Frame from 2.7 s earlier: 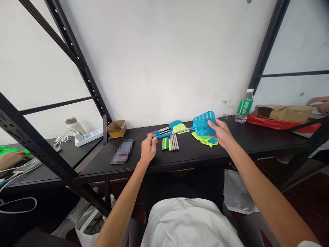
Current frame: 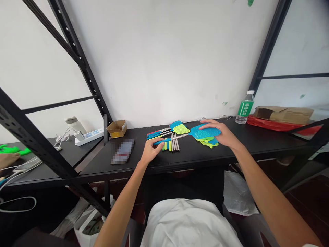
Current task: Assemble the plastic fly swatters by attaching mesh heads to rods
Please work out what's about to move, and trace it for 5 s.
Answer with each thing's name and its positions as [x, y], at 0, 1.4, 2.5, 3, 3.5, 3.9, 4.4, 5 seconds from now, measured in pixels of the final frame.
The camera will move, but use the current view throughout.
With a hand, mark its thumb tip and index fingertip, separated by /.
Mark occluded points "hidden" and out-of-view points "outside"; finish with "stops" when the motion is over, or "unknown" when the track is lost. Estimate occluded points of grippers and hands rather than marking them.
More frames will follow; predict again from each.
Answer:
blue fly swatter: [187, 134] [182, 139] [179, 134] [163, 127] [161, 132] [163, 133] [168, 132] [168, 132]
left hand: [164, 142]/[165, 142] [165, 144]/[167, 142] [165, 142]/[166, 139] [154, 141]/[157, 138] [152, 144]/[157, 142] [155, 143]/[156, 143] [156, 142]/[157, 142] [158, 145]/[157, 143]
right hand: [206, 132]/[200, 130] [197, 137]/[199, 139] [200, 124]/[194, 132] [184, 145]/[182, 146] [184, 145]/[182, 147] stops

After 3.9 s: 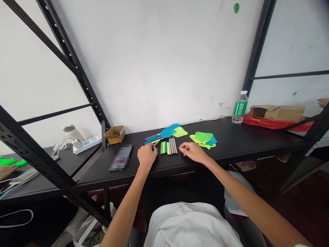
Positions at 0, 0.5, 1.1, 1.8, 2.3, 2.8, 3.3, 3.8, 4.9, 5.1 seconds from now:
blue fly swatter: [160, 137] [165, 136] [166, 136] [167, 135] [170, 136] stops
silver metal rod: [175, 145] [175, 145] [175, 145] [175, 145] [175, 145] [176, 145] [177, 145] [179, 146] [186, 134] [186, 134]
left hand: [153, 147]/[154, 148] [153, 147]/[155, 146] [156, 149]/[155, 147] [158, 148]/[156, 144] [160, 148]/[162, 144] [166, 151]/[165, 143] [166, 153]/[166, 143] [166, 153]/[166, 144] [164, 153]/[163, 149] [163, 154]/[163, 149]
right hand: [182, 149]/[180, 151] [182, 149]/[180, 152] [182, 149]/[180, 152] [182, 149]/[180, 152] [180, 151]/[176, 148] [179, 153]/[180, 155] [181, 152]/[180, 147] [182, 150]/[183, 149] [188, 140]/[192, 146] unknown

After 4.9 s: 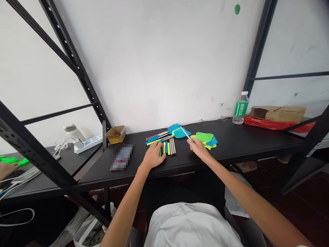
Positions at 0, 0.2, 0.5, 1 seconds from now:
left hand: [164, 154]/[164, 149] [164, 154]/[164, 149] [162, 151]/[164, 147] [164, 146]/[167, 145]

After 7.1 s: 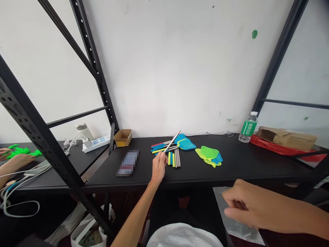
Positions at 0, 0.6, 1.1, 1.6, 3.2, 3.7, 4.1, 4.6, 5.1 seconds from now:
silver metal rod: [172, 141] [196, 167] [193, 159] [191, 160] [182, 149] [184, 151] [187, 152] [186, 154] [183, 159]
left hand: [164, 153]/[166, 162] [181, 168]/[177, 173] [180, 159]/[176, 161] [178, 162]/[175, 163] [172, 156]/[171, 157] [173, 157]/[173, 160] [174, 158]/[174, 160] [174, 159]/[174, 162] [172, 162]/[172, 160]
right hand: [231, 211]/[248, 216] [205, 169]/[202, 168] [203, 159]/[200, 160] [200, 157]/[198, 163] unknown

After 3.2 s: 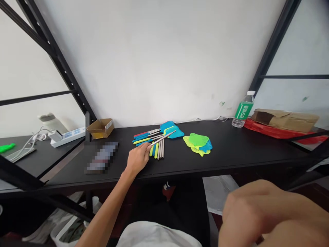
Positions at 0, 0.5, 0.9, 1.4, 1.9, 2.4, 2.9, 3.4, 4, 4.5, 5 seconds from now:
silver metal rod: [163, 138] [165, 140] [167, 141] [165, 144] [163, 150] [165, 147] stops
green plastic handle grip: hidden hidden hidden hidden [144, 154] [143, 151] [140, 145] [141, 145] [141, 146] [141, 146] [141, 149]
left hand: [150, 147]/[151, 148] [151, 148]/[152, 151] [152, 149]/[153, 152] [151, 151]/[153, 153] [149, 154]/[151, 151] [147, 151]/[147, 146] [132, 144]/[135, 155] [133, 144]/[135, 155] [133, 145]/[135, 153] [132, 146]/[134, 153] [136, 144]/[133, 160]

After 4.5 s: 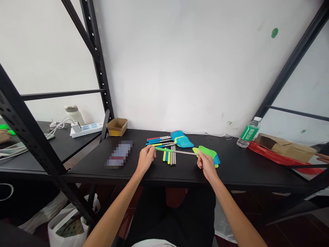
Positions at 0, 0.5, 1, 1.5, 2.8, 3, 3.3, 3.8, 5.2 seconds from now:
right hand: [199, 150]/[200, 162] [199, 151]/[197, 158] [197, 151]/[195, 157] [199, 150]/[200, 160] [199, 150]/[200, 162] [198, 150]/[194, 156] [196, 153]/[194, 151] stops

